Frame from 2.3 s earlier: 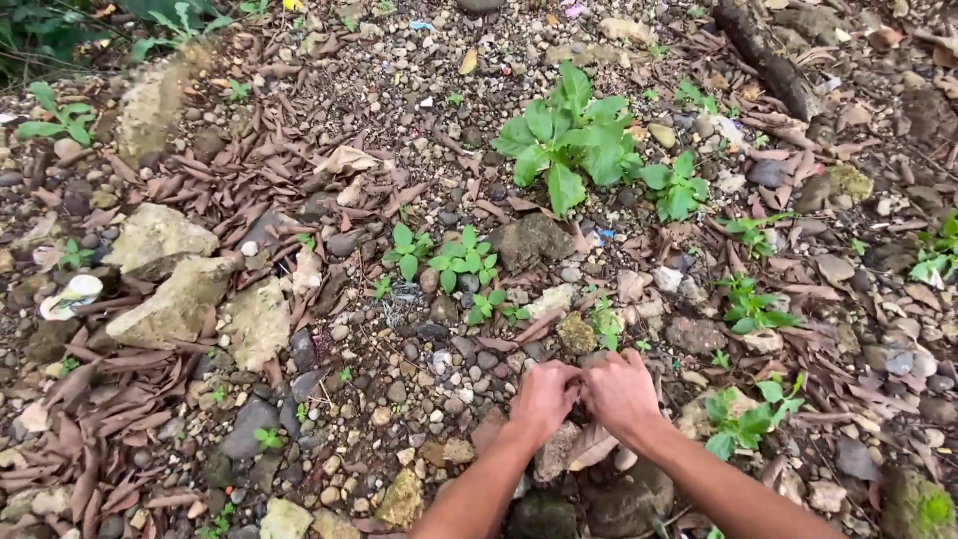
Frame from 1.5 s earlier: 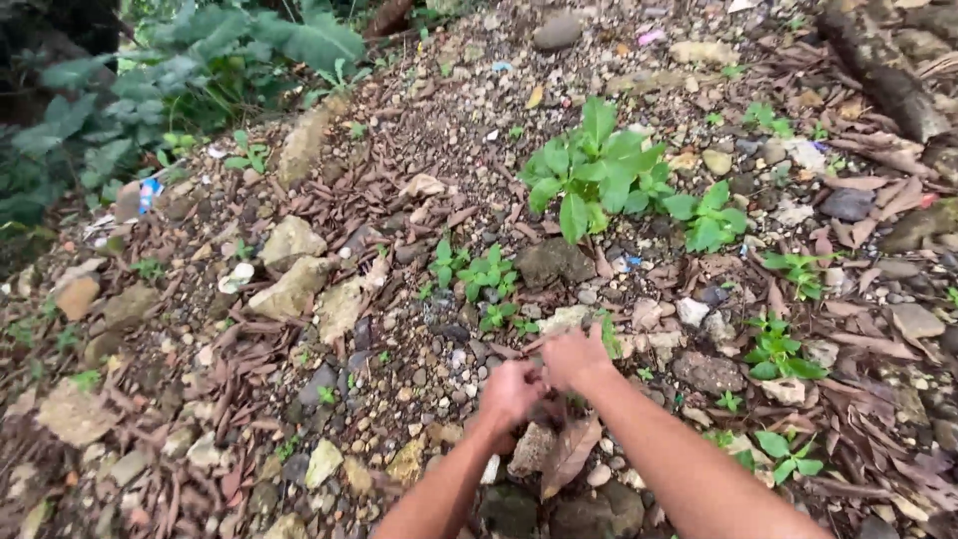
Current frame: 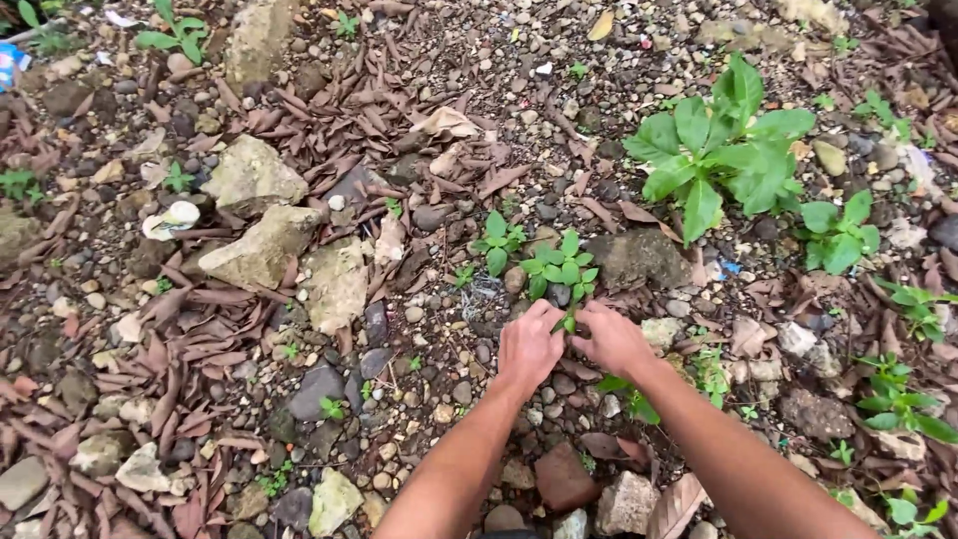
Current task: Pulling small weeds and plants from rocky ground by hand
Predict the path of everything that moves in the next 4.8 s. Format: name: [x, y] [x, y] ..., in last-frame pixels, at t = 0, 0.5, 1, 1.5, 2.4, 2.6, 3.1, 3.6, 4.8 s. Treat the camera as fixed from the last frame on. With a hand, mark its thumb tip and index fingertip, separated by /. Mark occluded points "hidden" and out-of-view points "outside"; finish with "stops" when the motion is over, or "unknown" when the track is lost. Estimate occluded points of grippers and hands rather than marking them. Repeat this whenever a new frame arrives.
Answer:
bushy small-leaved weed: [560, 266] [560, 266] [574, 265] [568, 265] [558, 281] [566, 292] [571, 300] [522, 322] [522, 322]
left hand: [563, 331]/[565, 323] [565, 313]/[552, 316] [559, 276]/[569, 256] [538, 286]/[542, 284] [547, 287]/[547, 278] [547, 290]/[551, 286] [551, 297]/[557, 292] [492, 262]/[496, 261] [498, 260]/[505, 250]
right hand: [571, 344]/[577, 332] [573, 345]/[583, 333] [580, 298]/[581, 265] [575, 293]/[577, 267] [573, 299]/[562, 278] [584, 293]/[571, 291] [589, 294]/[577, 297] [537, 276]/[532, 246] [514, 272]/[515, 253]

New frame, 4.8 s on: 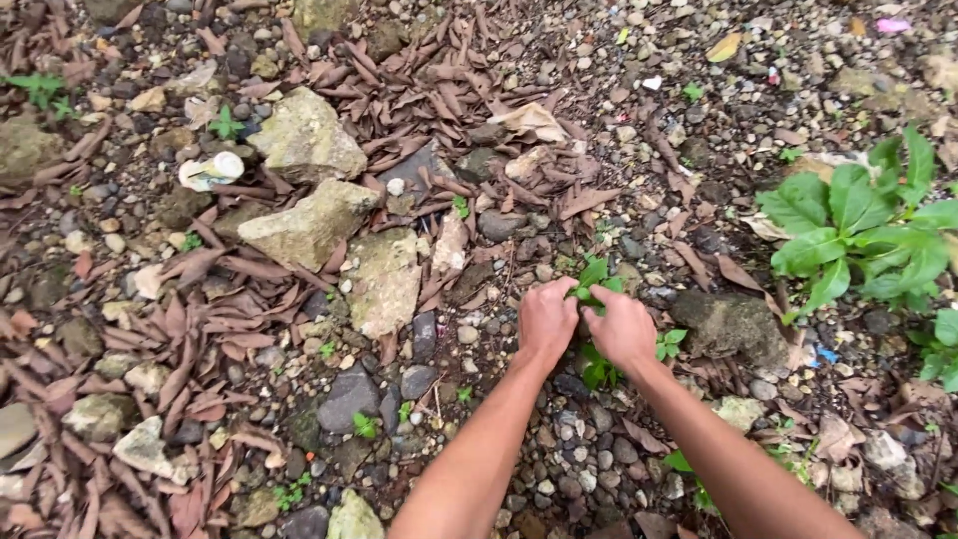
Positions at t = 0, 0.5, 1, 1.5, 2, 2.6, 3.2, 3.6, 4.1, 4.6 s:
medium leafy weed: [940, 350] [940, 350] [940, 350] [940, 350] [940, 350] [940, 350] [940, 350] [940, 350] [940, 350] outside
small pointed-leaf weed: [593, 281] [520, 312] [528, 337] [531, 340] [513, 338] [493, 336] stops
left hand: [569, 299]/[578, 289] [521, 319]/[513, 331] [525, 310]/[522, 298] [526, 307]/[527, 307] [564, 311]/[564, 303] [753, 377]/[739, 375] [887, 416]/[898, 420] [875, 387]/[890, 369] [829, 371]/[824, 334] [919, 365]/[912, 351]
right hand: [585, 317]/[587, 294] [556, 363]/[547, 357] [582, 287]/[589, 256] [586, 277]/[593, 261] [587, 298]/[579, 293] [750, 434]/[744, 404] [862, 469]/[855, 456] [946, 427]/[921, 410] [854, 362]/[834, 345] [918, 355]/[906, 339]

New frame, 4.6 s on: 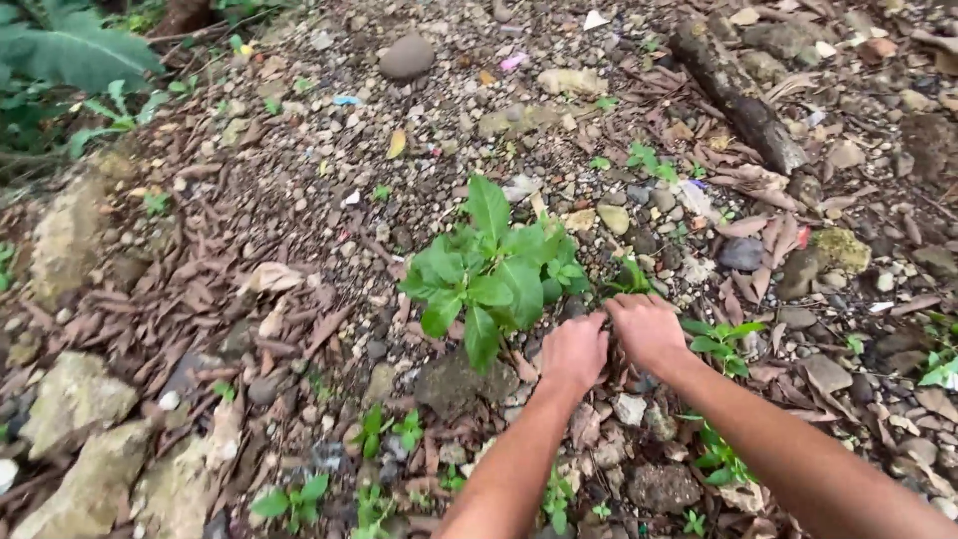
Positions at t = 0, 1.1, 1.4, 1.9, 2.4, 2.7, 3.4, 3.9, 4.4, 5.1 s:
large broad-leaved plant: [479, 274] [479, 274] [479, 274] [479, 274] [479, 274] [479, 274] [479, 274] [479, 274] [437, 255] [431, 329]
medium leafy weed: [632, 280] [685, 335] [694, 342] [677, 352] stops
small round-leaved weed: [564, 269] [564, 269] [564, 269] [564, 269] [551, 256] [559, 282] [578, 310] [570, 333] stops
left hand: [603, 339]/[604, 325] [642, 368]/[648, 356] [653, 377]/[660, 372] [594, 338]/[601, 325] [563, 294]/[564, 293] [572, 301]/[574, 309] [562, 334]/[564, 327] [552, 330]/[554, 316] [484, 291]/[484, 295] [483, 304]/[484, 315]
right hand: [620, 320]/[609, 310] [648, 358]/[647, 365] [662, 373]/[660, 372] [611, 330]/[605, 317] [591, 307]/[588, 299] [582, 305]/[580, 304] [572, 304]/[568, 309] [574, 301]/[581, 314] [538, 305]/[534, 314] [489, 299]/[494, 307]

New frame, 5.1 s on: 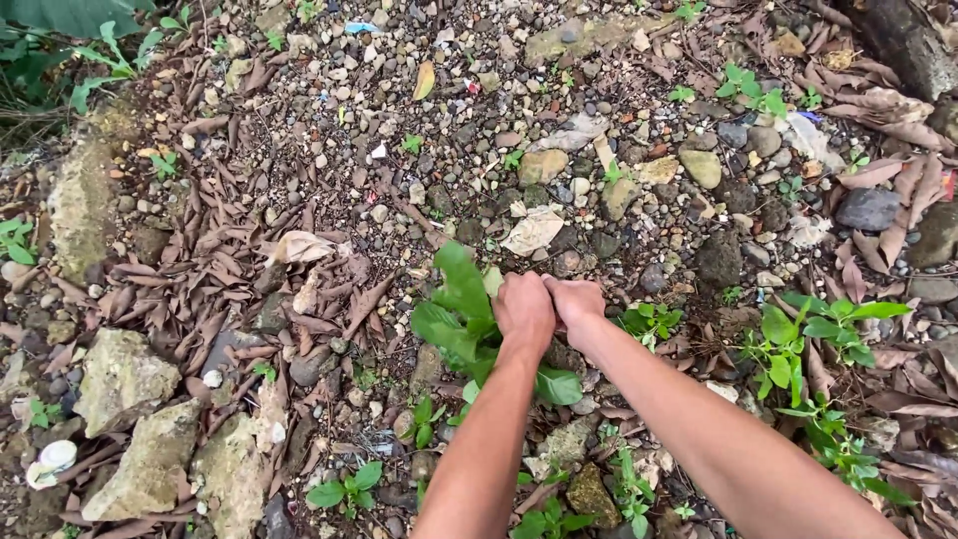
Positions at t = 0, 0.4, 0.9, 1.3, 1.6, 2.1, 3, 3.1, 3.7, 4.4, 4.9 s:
large broad-leaved plant: [476, 322] [474, 329] [484, 332] [490, 354] [491, 352] [484, 378] [580, 365] [577, 364] [562, 338] stops
left hand: [536, 288]/[536, 300] [536, 300]/[539, 306] [542, 307]/[544, 311] [546, 327]/[550, 331] [540, 330]/[547, 335] [547, 364]/[555, 364] [567, 314]/[534, 293] [580, 317]/[544, 289] [719, 311]/[714, 277] [819, 238]/[800, 240] [784, 169]/[778, 173]
right hand: [542, 282]/[548, 289] [541, 281]/[548, 296] [540, 288]/[559, 297] [546, 303]/[557, 309] [547, 303]/[559, 310] [547, 324]/[559, 331] [594, 311]/[578, 291] [601, 318]/[595, 324] [728, 301]/[696, 278] [917, 270]/[876, 263] [893, 224]/[876, 221]

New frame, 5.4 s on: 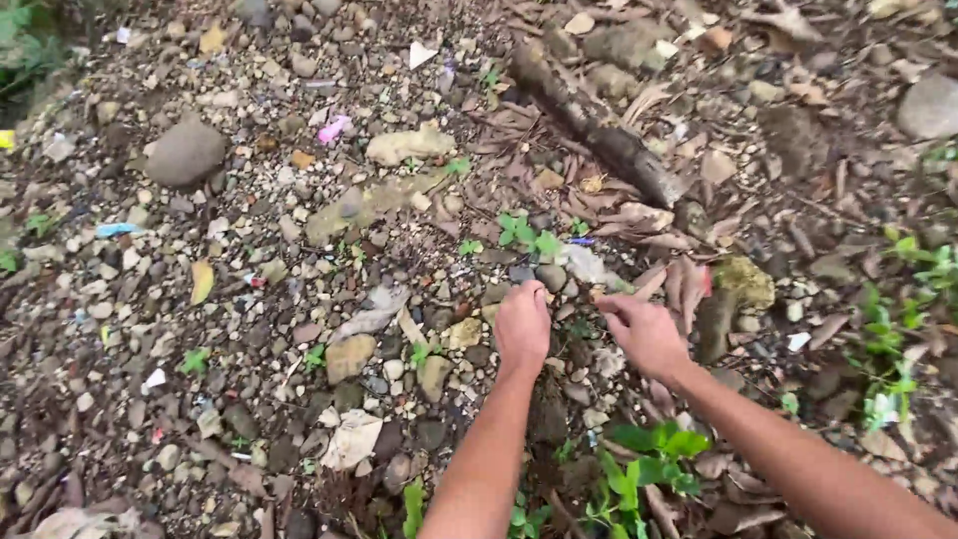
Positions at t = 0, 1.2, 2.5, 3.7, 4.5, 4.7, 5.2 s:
small green seedling clump: [527, 235] [527, 235] [502, 238] [494, 280] hidden hidden hidden
left hand: [539, 294]/[543, 293] [548, 283]/[554, 281] [492, 271]/[493, 260] [476, 256]/[472, 246] [496, 263]/[499, 262] [484, 273]/[489, 273] [453, 307]/[460, 316]
right hand: [608, 320]/[595, 308] [581, 298]/[566, 274] [516, 262]/[515, 229] [518, 276]/[508, 269] [493, 284]/[483, 254] [493, 286]/[484, 263] [472, 310]/[466, 295]

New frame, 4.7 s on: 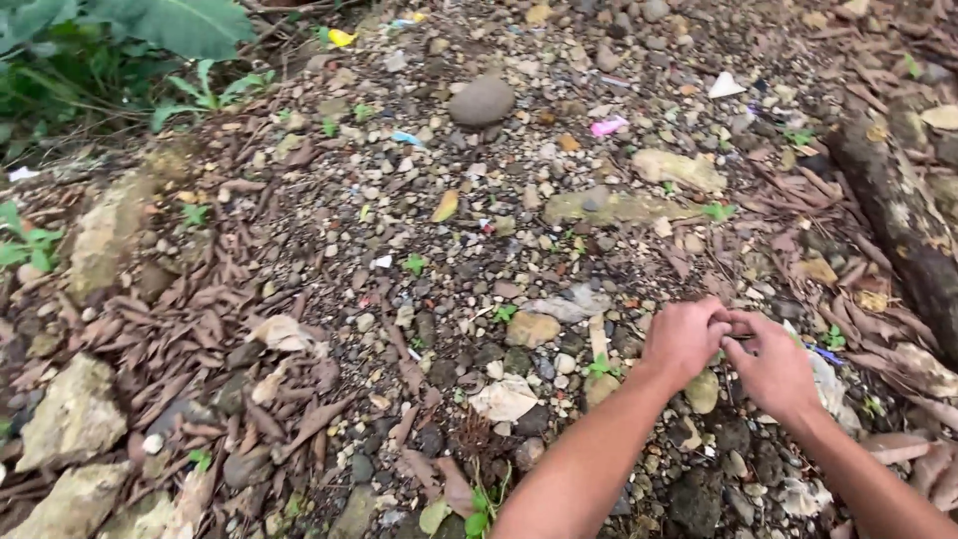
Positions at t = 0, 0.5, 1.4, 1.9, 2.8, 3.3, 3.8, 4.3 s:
left hand: [724, 325]/[728, 328] [692, 340]/[692, 353] [735, 411]/[753, 408] [918, 439]/[885, 441] outside outside outside outside
right hand: [723, 342]/[720, 315] [693, 352]/[689, 335] [885, 455]/[874, 448] outside outside outside outside outside

